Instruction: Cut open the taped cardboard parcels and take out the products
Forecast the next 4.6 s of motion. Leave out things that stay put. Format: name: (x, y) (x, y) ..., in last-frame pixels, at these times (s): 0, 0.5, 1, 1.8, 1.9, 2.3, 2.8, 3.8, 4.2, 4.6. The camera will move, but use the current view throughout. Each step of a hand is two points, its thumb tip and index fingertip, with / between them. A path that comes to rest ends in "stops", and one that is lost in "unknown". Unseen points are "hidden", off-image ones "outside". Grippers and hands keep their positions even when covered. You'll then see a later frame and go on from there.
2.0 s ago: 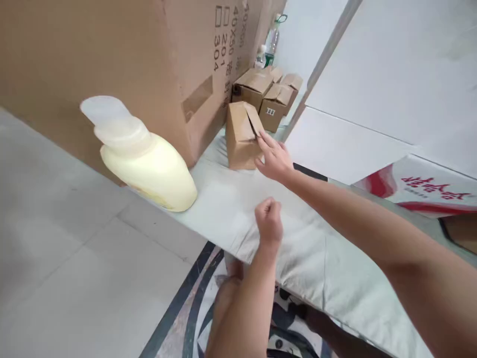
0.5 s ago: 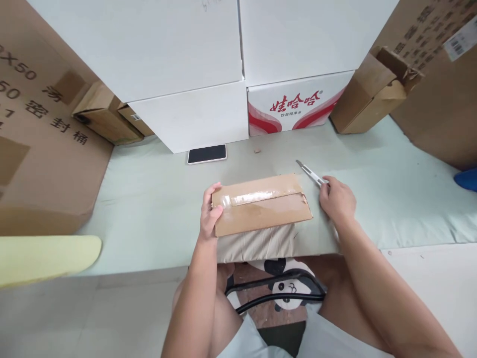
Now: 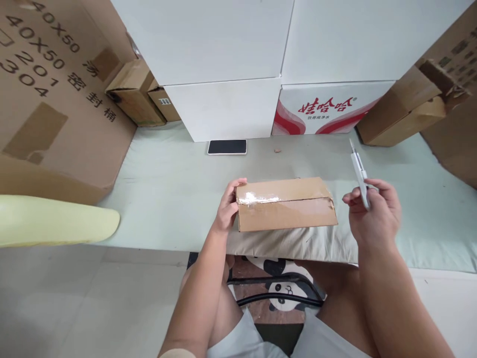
long taped cardboard parcel: (285, 205) (283, 204) (291, 207) (293, 206) (293, 206) (293, 205) (296, 206) (296, 206) (300, 208) (300, 208)
white utility knife: (360, 176) (345, 203) (308, 237) (306, 239) (305, 239) (307, 232) (320, 232) (320, 233) (332, 211) (338, 198)
left hand: (241, 203)/(245, 182) (245, 199)/(246, 187) (248, 204)/(252, 192) (248, 204)/(251, 192) (248, 205)/(251, 192) (249, 206)/(250, 193) (255, 209)/(253, 195) (254, 209)/(253, 194) (251, 211)/(251, 192) (249, 196)/(237, 192)
right hand: (363, 185)/(360, 180) (349, 215)/(334, 216) (305, 244)/(301, 243) (301, 245)/(298, 250) (299, 243)/(296, 249) (300, 236)/(296, 239) (311, 232)/(311, 238) (309, 234)/(306, 238) unknown

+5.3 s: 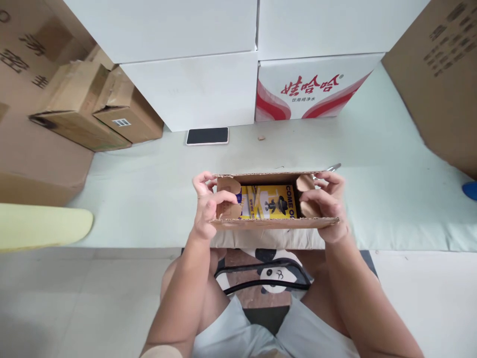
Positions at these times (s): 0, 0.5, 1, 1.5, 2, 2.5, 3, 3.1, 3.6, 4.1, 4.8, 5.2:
long taped cardboard parcel: (272, 201) (276, 202) (271, 204) (271, 204) (269, 204) (270, 205) (269, 206) (270, 205) (276, 204) (285, 207) (294, 209) (292, 210)
yellow COME ON product box: (268, 202) (268, 202) (268, 202) (268, 202) (268, 202) (268, 202) (268, 202) (268, 202) (266, 203) (278, 208) stops
left hand: (207, 203)/(229, 207) (213, 211)/(226, 208) (213, 216)/(222, 216) (213, 215)/(219, 215) (211, 218)/(218, 217) (209, 220)/(219, 216) (204, 222)/(217, 217) (206, 221)/(217, 217) (212, 222)/(223, 216) (224, 228)/(224, 225) stops
right hand: (336, 206)/(299, 204) (340, 197)/(333, 196) (309, 229)/(303, 229) (311, 221)/(300, 217) (308, 221)/(294, 215) (318, 221)/(300, 216) (315, 221)/(296, 216) (315, 220)/(295, 215) (300, 195)/(295, 209) (316, 216)/(317, 220) (322, 205)/(319, 213) (321, 203)/(309, 208)

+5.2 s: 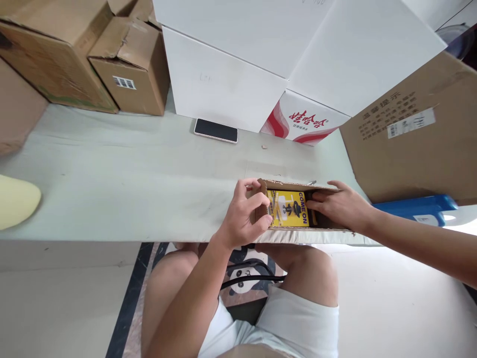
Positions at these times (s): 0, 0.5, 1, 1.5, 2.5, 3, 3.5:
long taped cardboard parcel: (304, 206) (307, 205) (296, 203) (297, 204) (297, 206) (285, 193) (304, 186)
yellow COME ON product box: (288, 209) (291, 205) (295, 204) (291, 203) (293, 206) (331, 248) (374, 297)
left hand: (266, 216)/(264, 213) (268, 214)/(267, 211) (266, 213)/(266, 211) (267, 213)/(266, 210) (269, 212)/(266, 212) (271, 205)/(267, 201) (300, 232)/(283, 202)
right hand: (317, 204)/(306, 208) (348, 201)/(338, 209) (315, 205)/(320, 203) (298, 204)/(312, 203) (294, 211)/(307, 201) unknown

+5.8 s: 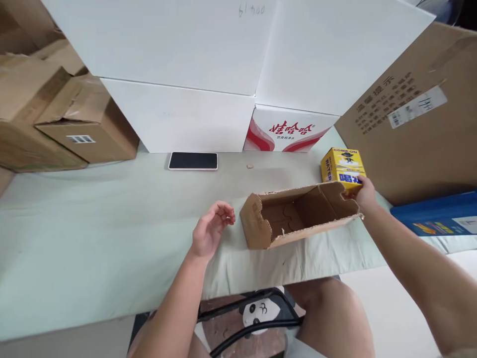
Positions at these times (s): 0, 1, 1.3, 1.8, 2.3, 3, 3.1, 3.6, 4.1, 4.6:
long taped cardboard parcel: (298, 215) (297, 214) (326, 190) (364, 172) (345, 146) (317, 148) stops
yellow COME ON product box: (343, 169) (325, 144) (325, 144) (325, 144) hidden hidden hidden hidden hidden hidden
left hand: (216, 210)/(229, 213) (209, 209)/(225, 217) (203, 215)/(220, 220) (201, 214)/(219, 220) (203, 208)/(220, 214) (195, 214)/(215, 220) (183, 216)/(206, 221) (156, 225)/(187, 227) (144, 225)/(176, 227) (141, 225)/(175, 227)
right hand: (354, 175)/(352, 178) (328, 194)/(320, 179) (374, 214)/(371, 210) (391, 190)/(383, 185) (374, 147)/(353, 152) (201, 172)/(195, 165) (196, 172)/(190, 167) (200, 174)/(201, 157) (197, 173)/(210, 159) (197, 175)/(207, 163)

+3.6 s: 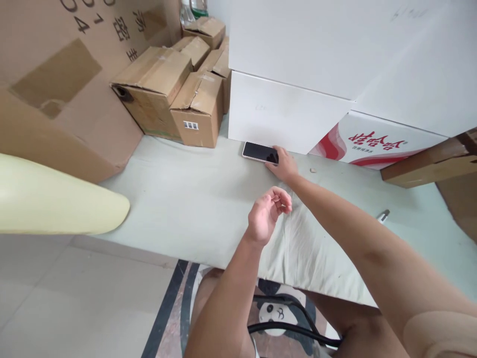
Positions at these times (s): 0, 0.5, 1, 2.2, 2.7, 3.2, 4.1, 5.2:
taped cardboard parcel with white label: (198, 109) (198, 109) (198, 109) (206, 141) (212, 150) (275, 189) (332, 224) (390, 255)
white utility knife: (383, 217) (383, 217) (383, 217) (383, 217) (383, 217) (383, 217) (392, 219) outside
left hand: (271, 193)/(285, 203) (262, 190)/(278, 200) (260, 189)/(276, 200) (257, 186)/(264, 193) (287, 213)/(301, 226) (352, 313)/(334, 313) (314, 222)/(297, 204) (356, 257)/(338, 232)
right hand: (267, 162)/(270, 147) (264, 162)/(276, 151) (264, 163)/(272, 154) (215, 170)/(214, 148) (214, 189)/(223, 165) (310, 226)/(311, 191) (372, 218)/(367, 211) outside/(458, 295)

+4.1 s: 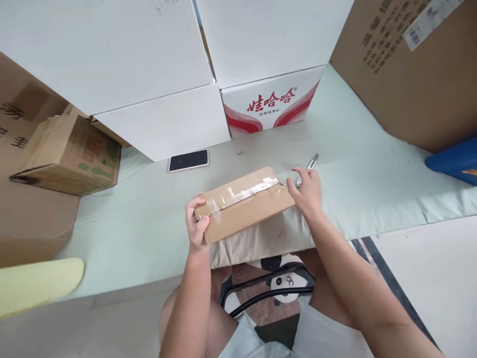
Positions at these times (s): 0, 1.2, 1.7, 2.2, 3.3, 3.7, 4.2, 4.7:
taped cardboard parcel with white label: (244, 204) (245, 228) (239, 231) (252, 225) (262, 219) (255, 221) (270, 221) (264, 216)
white utility knife: (307, 170) (298, 248) (284, 249) (300, 246) (303, 245) (290, 253) (322, 243) (302, 211)
left hand: (207, 217)/(202, 203) (234, 233)/(231, 215) (237, 239)/(233, 217) (241, 239)/(236, 214) (241, 237)/(236, 213) (241, 237)/(236, 213) (244, 232)/(239, 209) (224, 206)/(230, 204)
right hand: (286, 179)/(288, 173) (295, 233)/(276, 238) (263, 242)/(253, 246) (278, 232)/(268, 239) (276, 236)/(264, 242) (263, 248)/(253, 246) (299, 226)/(284, 231) unknown

